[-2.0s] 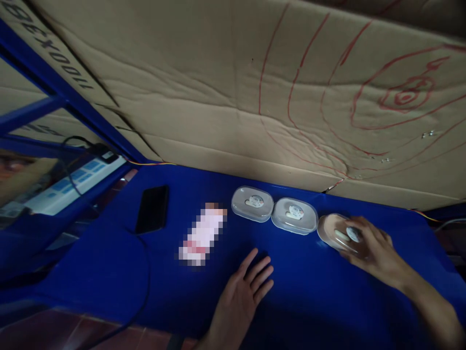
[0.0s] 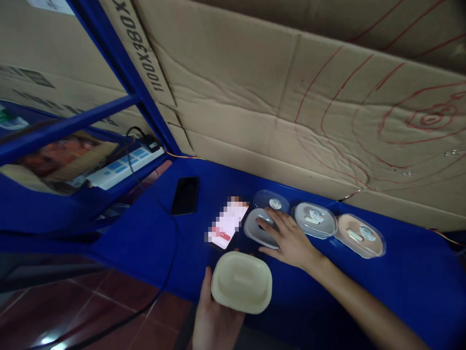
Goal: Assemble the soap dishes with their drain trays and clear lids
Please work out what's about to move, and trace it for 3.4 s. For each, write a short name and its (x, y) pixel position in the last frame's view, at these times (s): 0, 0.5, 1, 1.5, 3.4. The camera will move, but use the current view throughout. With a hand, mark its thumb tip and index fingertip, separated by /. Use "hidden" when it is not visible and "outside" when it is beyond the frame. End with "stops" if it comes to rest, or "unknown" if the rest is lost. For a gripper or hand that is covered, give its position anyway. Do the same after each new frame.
cream soap dish base: (242, 282) (251, 273) (256, 268) stops
clear lid with sticker: (315, 218) (315, 218) (311, 217) (317, 239) (311, 214)
light blue-gray drain tray: (315, 221) (315, 221) (310, 219) hidden (312, 244)
left hand: (213, 269)/(233, 250) (204, 276)/(223, 255) (245, 295)/(251, 274) unknown
right hand: (261, 248)/(258, 220) (254, 310)/(245, 278) (304, 239)/(300, 207) (313, 279)/(310, 220) unknown

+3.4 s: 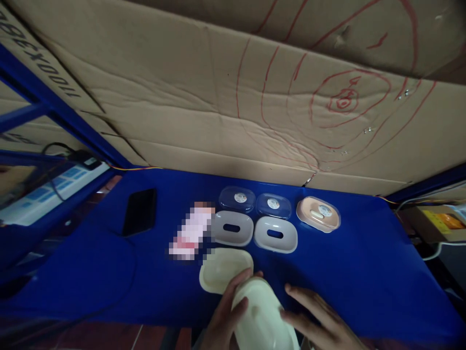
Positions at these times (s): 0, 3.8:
pale green-cream soap dish base: (264, 316) (274, 272)
left hand: (246, 295)/(250, 272) (268, 269)/(289, 260)

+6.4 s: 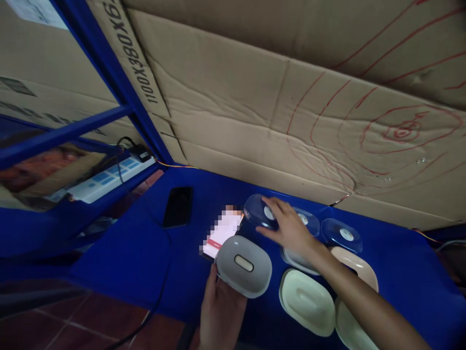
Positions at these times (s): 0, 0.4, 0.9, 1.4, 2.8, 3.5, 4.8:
clear lid with sticker: (261, 211) (254, 254) (252, 254) (260, 257) (264, 205) stops
gray drain tray: (244, 265) (254, 257) (253, 257) (260, 259) (264, 208) stops
clear lid with sticker: (306, 222) (306, 222) (306, 222) (306, 222) (306, 222) (306, 222) (290, 266)
light blue-gray drain tray: (300, 259) (300, 259) (300, 259) (300, 259) (300, 259) (281, 269) (290, 270)
pale green-cream soap dish base: (307, 302) (307, 302) (307, 302) (307, 302) (290, 286) hidden hidden
left hand: (220, 270)/(226, 248) (236, 258)/(248, 245) (235, 256)/(250, 245) (240, 266)/(257, 251) (252, 279)/(265, 274) (258, 268)/(274, 260) (263, 258)/(282, 253)
right hand: (258, 230)/(262, 203) (253, 282)/(262, 235) (254, 287)/(263, 237) (259, 291)/(269, 240) (288, 321)/(274, 301) (295, 302)/(276, 283) (299, 296)/(295, 257)

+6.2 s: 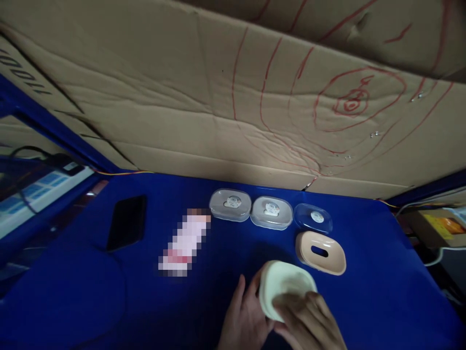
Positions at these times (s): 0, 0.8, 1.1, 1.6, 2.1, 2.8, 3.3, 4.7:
gray drain tray: (231, 206) (231, 206) (231, 206) (231, 206) (231, 206) (231, 206) (231, 206) (218, 257)
clear lid with sticker: (314, 217) (314, 217) (314, 217) (312, 213) (315, 238) (276, 273) (314, 240) (319, 213)
peach drain tray: (321, 253) (273, 272) (267, 267) (259, 265) (269, 267) (275, 275) (313, 242) (319, 216)

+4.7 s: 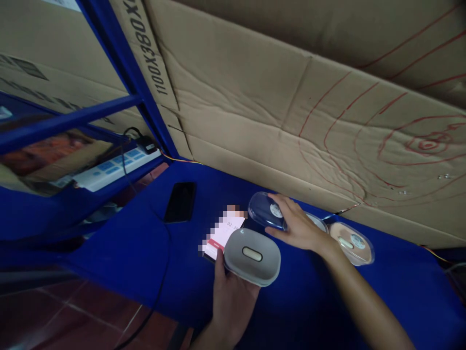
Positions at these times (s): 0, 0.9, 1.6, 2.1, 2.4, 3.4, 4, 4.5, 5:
gray drain tray: (252, 256) (249, 293) (248, 300) (264, 254) (260, 251) (264, 249) stops
cream soap dish base: hidden hidden hidden (225, 313) (228, 318) (240, 292) stops
clear lid with sticker: (317, 223) (317, 223) (317, 223) (317, 223) (317, 223) (311, 226) (309, 229) stops
light blue-gray drain tray: (317, 225) (317, 225) (317, 225) (317, 225) (317, 225) (311, 230) (296, 296) (300, 299) (320, 265)
left hand: (226, 252)/(240, 236) (216, 288)/(244, 274) (217, 294)/(246, 281) (193, 301)/(224, 281) (192, 310)/(223, 289) (270, 292)/(274, 279) (264, 279)/(274, 261) (268, 279)/(288, 274) (262, 296)/(275, 286)
right hand: (268, 230)/(268, 196) (253, 335)/(244, 277) (254, 342)/(250, 289) (267, 280)/(266, 250) (256, 294)/(255, 256) (309, 243)/(305, 208) (300, 247)/(300, 211) (298, 341)/(292, 277) (317, 287)/(316, 251)

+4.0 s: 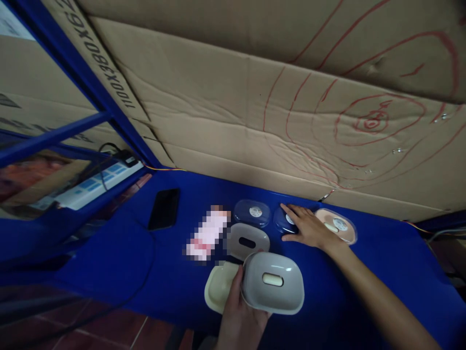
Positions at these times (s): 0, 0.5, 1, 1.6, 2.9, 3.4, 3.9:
light blue-gray drain tray: (273, 282) (275, 284) (299, 251) (296, 255) stops
pale green-cream soap dish base: hidden hidden (269, 307) (284, 316) (278, 304) stops
clear lid with sticker: (337, 225) (337, 225) (337, 225) (337, 225) (334, 234) stops
peach drain tray: (336, 227) (336, 227) (336, 227) (336, 227) (304, 291) (310, 303) (348, 273)
left hand: (245, 271)/(255, 253) (248, 270)/(267, 263) (243, 287)/(257, 276) (239, 332)/(240, 298) (283, 275)/(306, 280) unknown
right hand: (283, 237)/(281, 203) (278, 324)/(268, 265) (298, 272)/(295, 239) (293, 342)/(275, 303) (328, 253)/(333, 217) (322, 344)/(316, 266) (347, 293)/(350, 255)

